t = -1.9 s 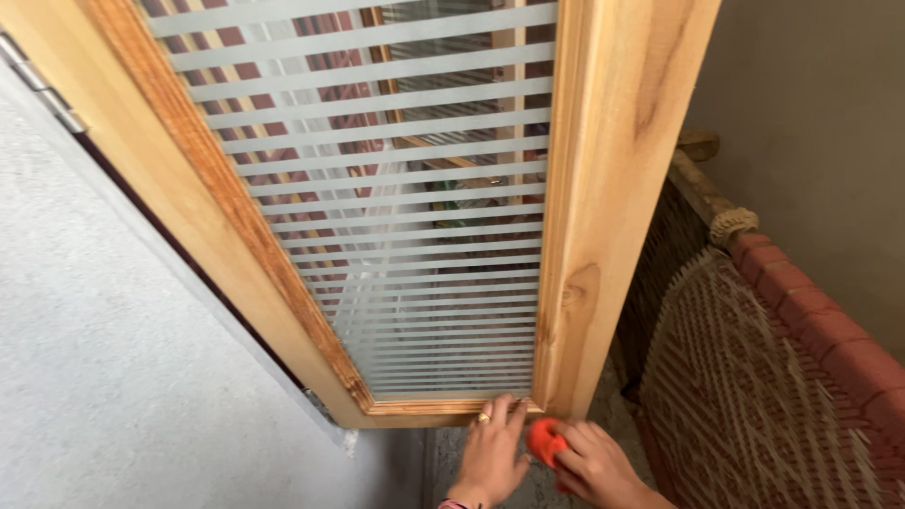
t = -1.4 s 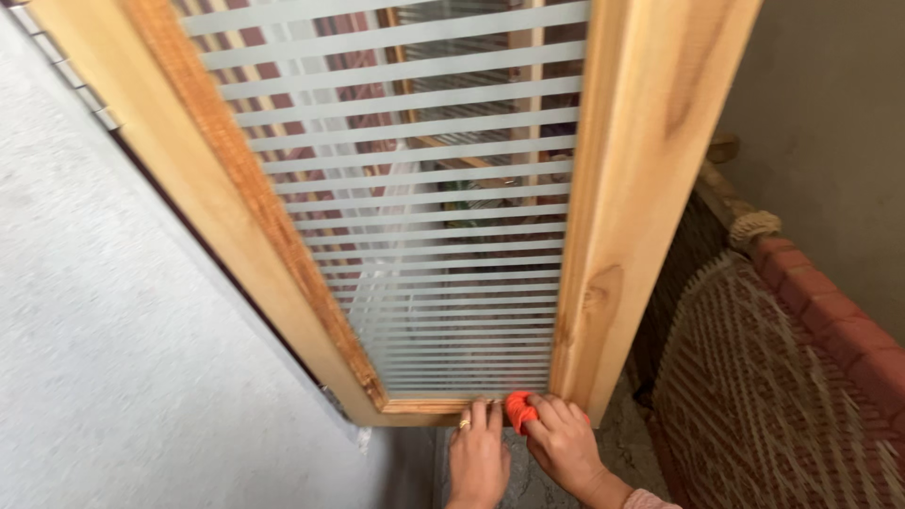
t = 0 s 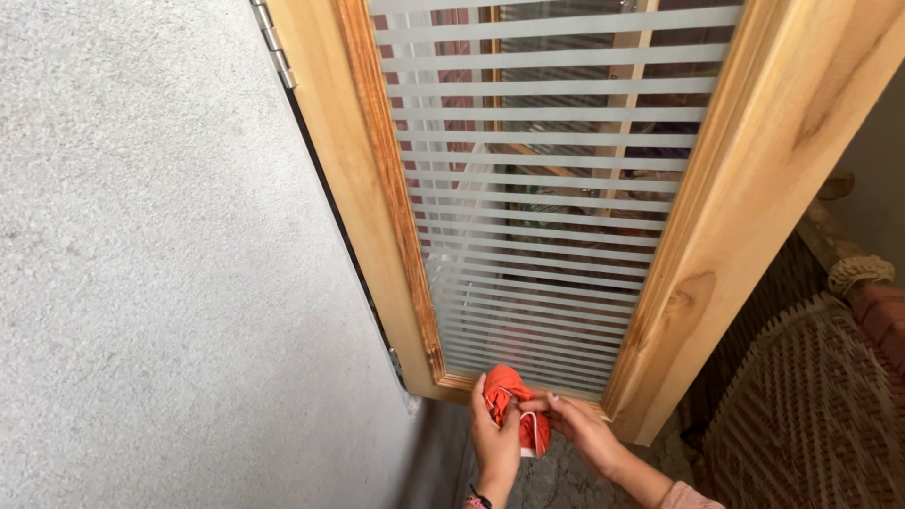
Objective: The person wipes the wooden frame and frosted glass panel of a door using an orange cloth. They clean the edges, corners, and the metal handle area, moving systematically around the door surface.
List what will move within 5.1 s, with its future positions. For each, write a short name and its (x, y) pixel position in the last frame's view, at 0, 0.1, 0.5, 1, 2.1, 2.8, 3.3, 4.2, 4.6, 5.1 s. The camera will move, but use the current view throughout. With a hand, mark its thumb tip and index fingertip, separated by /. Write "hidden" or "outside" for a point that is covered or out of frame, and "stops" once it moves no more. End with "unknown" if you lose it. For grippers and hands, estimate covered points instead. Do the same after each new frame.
orange cloth: (512, 404) (515, 407) (490, 398) (492, 408) (512, 415) (442, 371) (440, 366) (551, 437) (458, 393) (493, 407)
left hand: (513, 400)/(482, 375) (507, 395)/(483, 375) (490, 388)/(450, 369) (498, 414)/(465, 388) (517, 418)/(490, 388) (450, 384)/(435, 369) (443, 373)/(420, 355) (542, 455)/(542, 424) (463, 411)/(446, 384) (494, 426)/(484, 392)
right hand: (555, 396)/(526, 400) (556, 401)/(524, 412) (551, 421)/(544, 411) (558, 459)/(557, 422) (567, 465)/(560, 431) (568, 460)/(560, 431) stops

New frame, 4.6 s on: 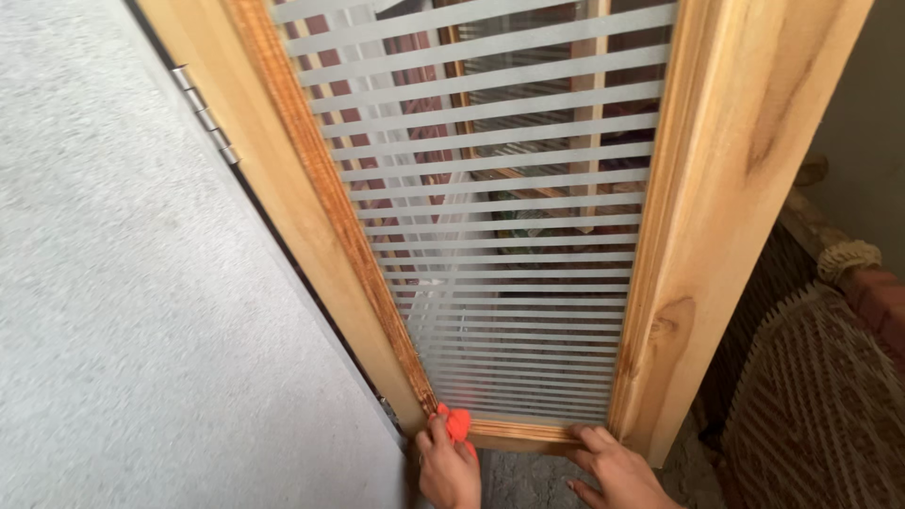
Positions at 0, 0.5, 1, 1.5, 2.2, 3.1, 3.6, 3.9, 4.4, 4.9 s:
orange cloth: (455, 424) (493, 434) (453, 436) (514, 437) (507, 448) (368, 293) (443, 398) (390, 322) (429, 365) (432, 309)
left hand: (462, 443)/(442, 416) (496, 455)/(483, 418) (454, 453)/(443, 420) (518, 454)/(510, 420) (517, 456)/(502, 417) (378, 324)/(358, 294) (443, 392)/(420, 374) (397, 337)/(371, 308) (433, 375)/(415, 354) (453, 318)/(418, 297)

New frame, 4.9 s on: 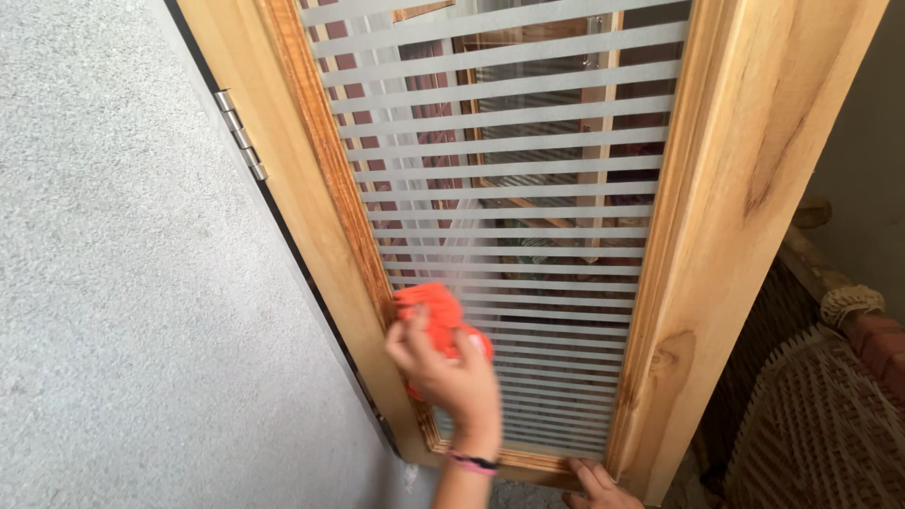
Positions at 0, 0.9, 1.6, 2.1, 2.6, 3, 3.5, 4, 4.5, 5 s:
orange cloth: (437, 321) (460, 322) (581, 340) (602, 376) (536, 336) (451, 357) (551, 416) (455, 403) (545, 439) (485, 444)
left hand: (456, 331)/(425, 307) (470, 342)/(455, 315) (575, 369)/(580, 332) (621, 391)/(623, 365) (537, 355)/(529, 332) (467, 367)/(440, 347) (546, 424)/(540, 393) (469, 416)/(443, 397) (544, 466)/(535, 430) (491, 442)/(453, 426)
right hand: (572, 508)/(566, 496) (609, 435)/(612, 408) (641, 296)/(657, 251) (643, 304)/(646, 260) (631, 316)/(639, 275) (625, 323)/(633, 283) (621, 336)/(632, 297) (622, 342)/(629, 301) (618, 353)/(627, 312) (615, 368)/(626, 326)

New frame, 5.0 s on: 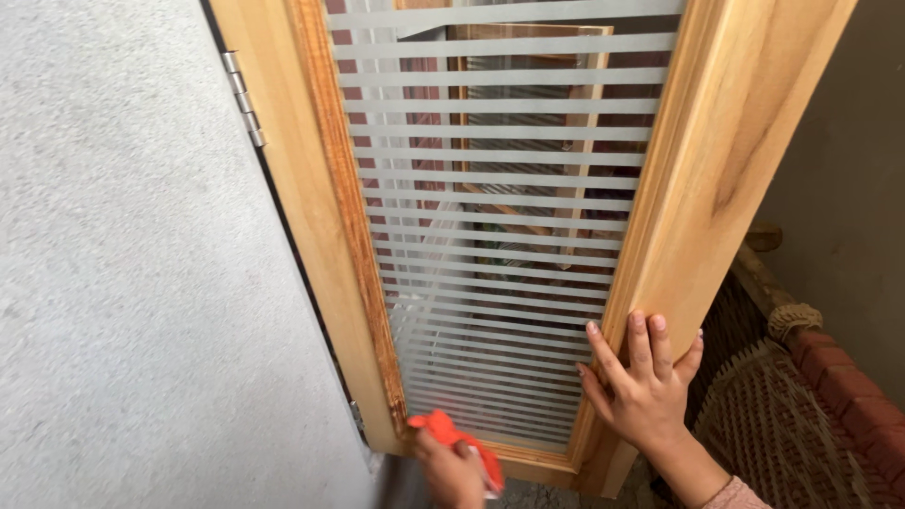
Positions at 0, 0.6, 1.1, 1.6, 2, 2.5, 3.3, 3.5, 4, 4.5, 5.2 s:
orange cloth: (454, 441) (581, 471) (592, 352) (571, 266) (491, 51) outside hidden hidden hidden hidden hidden
left hand: (460, 439)/(423, 424) (584, 476)/(574, 443) (591, 361)/(588, 326) (532, 302)/(513, 258) (432, 213)/(397, 155) (361, 179)/(315, 121) outside outside outside outside outside
right hand: (580, 365)/(591, 326) (585, 401)/(590, 357) (571, 460)/(573, 393) (581, 263)/(557, 232) (481, 125)/(467, 33) outside unknown

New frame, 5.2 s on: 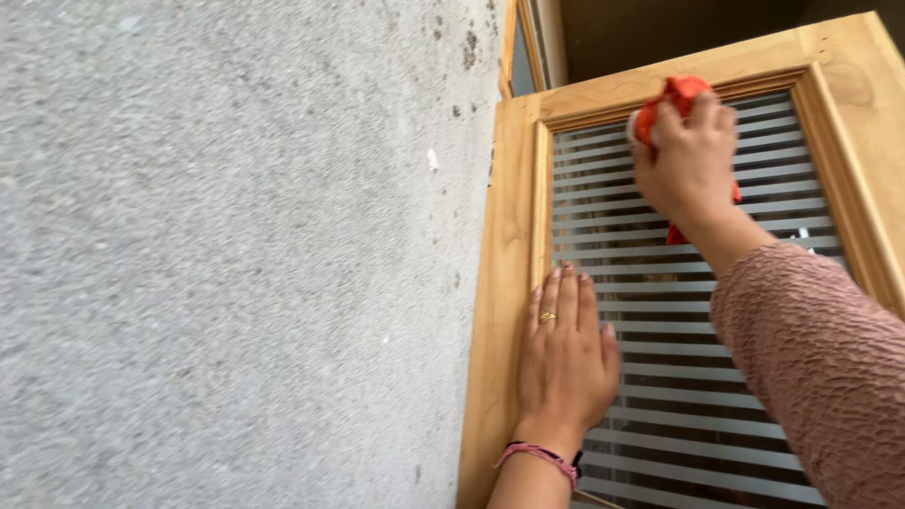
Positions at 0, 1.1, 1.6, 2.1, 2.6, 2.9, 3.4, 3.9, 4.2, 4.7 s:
orange cloth: (670, 116) (618, 130) (616, 127) (719, 93) (603, 136) (586, 151) (575, 169) (562, 232) (611, 189) (622, 140)
right hand: (644, 149)/(660, 108) (610, 168)/(601, 134) (624, 162)/(629, 156) (693, 132)/(697, 123) (594, 157)/(598, 125) (577, 169)/(587, 154) (582, 182)/(566, 161) (580, 252)/(556, 235) (637, 202)/(607, 185) (622, 145)/(624, 139)

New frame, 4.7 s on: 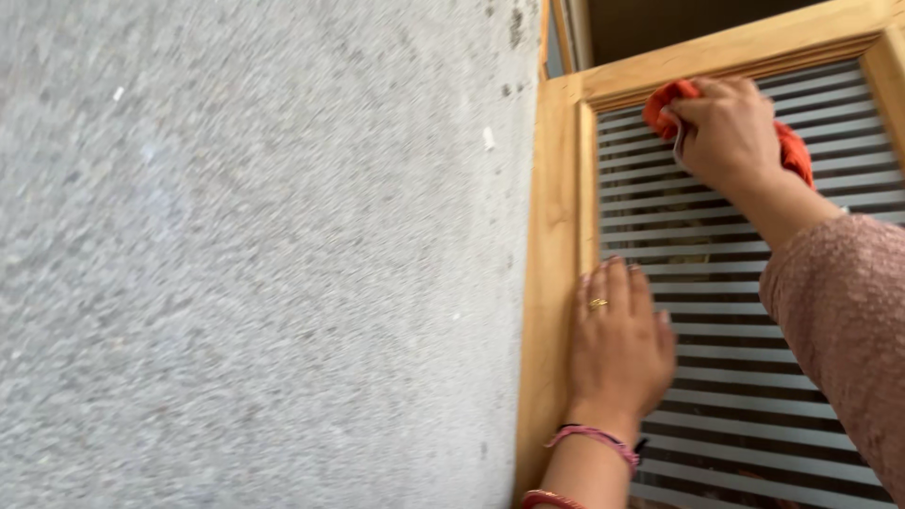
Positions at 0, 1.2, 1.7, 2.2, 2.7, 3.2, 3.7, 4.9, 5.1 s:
orange cloth: (674, 113) (618, 191) (671, 222) (652, 288) (736, 273) (767, 297) (654, 360) (653, 492) outside
left hand: (663, 309)/(630, 265) (670, 303)/(627, 245) (674, 346)/(583, 286) (678, 396)/(585, 328) (650, 448)/(569, 376) (636, 444)/(570, 388) (627, 477)/(570, 424) outside outside
right hand: (675, 119)/(677, 112) (627, 197)/(602, 193) (684, 227)/(645, 214) (681, 286)/(633, 283) (629, 285)/(613, 284) (623, 295)/(615, 297) (636, 330)/(611, 325) (540, 503)/(547, 495) outside

